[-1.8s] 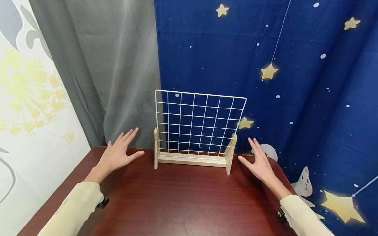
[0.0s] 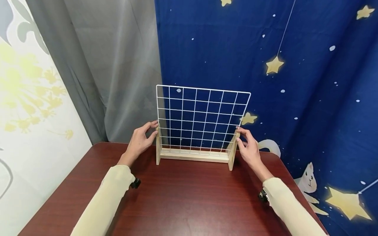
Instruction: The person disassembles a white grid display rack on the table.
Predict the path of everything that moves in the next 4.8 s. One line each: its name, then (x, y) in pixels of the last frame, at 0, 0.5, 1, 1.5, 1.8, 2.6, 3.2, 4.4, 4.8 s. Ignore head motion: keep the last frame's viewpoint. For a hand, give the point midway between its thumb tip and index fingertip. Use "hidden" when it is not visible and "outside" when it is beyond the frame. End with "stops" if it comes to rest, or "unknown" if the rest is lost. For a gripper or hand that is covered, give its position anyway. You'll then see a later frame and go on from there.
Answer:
left hand: (154, 130) (154, 129) (154, 129) (153, 131) (153, 130) (149, 136) (148, 138) stops
right hand: (234, 135) (234, 136) (234, 136) (233, 135) (233, 134) (231, 137) (230, 138) (195, 134) (187, 129)

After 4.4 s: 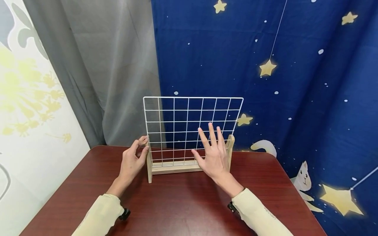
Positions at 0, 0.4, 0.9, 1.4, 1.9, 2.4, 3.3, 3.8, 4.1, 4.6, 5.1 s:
white wire grid panel: (193, 132) (193, 132) (193, 132) (193, 132) (193, 132) (193, 132) (193, 131) (193, 126) (192, 122) (193, 116) (192, 107)
right hand: (193, 140) (184, 135) (181, 133) (180, 128) (181, 125) (181, 125) (180, 124) (180, 119) (180, 115) (182, 108) (180, 98)

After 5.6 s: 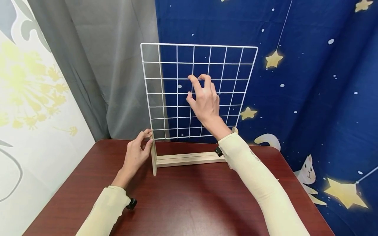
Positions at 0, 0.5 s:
white wire grid panel: (198, 92) (200, 82)
right hand: (186, 83) (187, 72)

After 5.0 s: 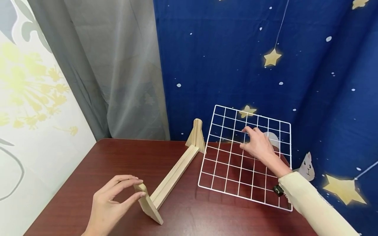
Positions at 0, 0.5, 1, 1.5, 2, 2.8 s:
white wire grid panel: (247, 155) (239, 162) (232, 169) (223, 173) (219, 174) (218, 174)
wooden rack base: (177, 173) (170, 171) (170, 169) (168, 166) stops
left hand: (138, 189) (145, 197) (157, 198) (155, 192) (150, 193) (150, 196)
right hand: (239, 138) (228, 147) (219, 155) (212, 159) (209, 161) (206, 162)

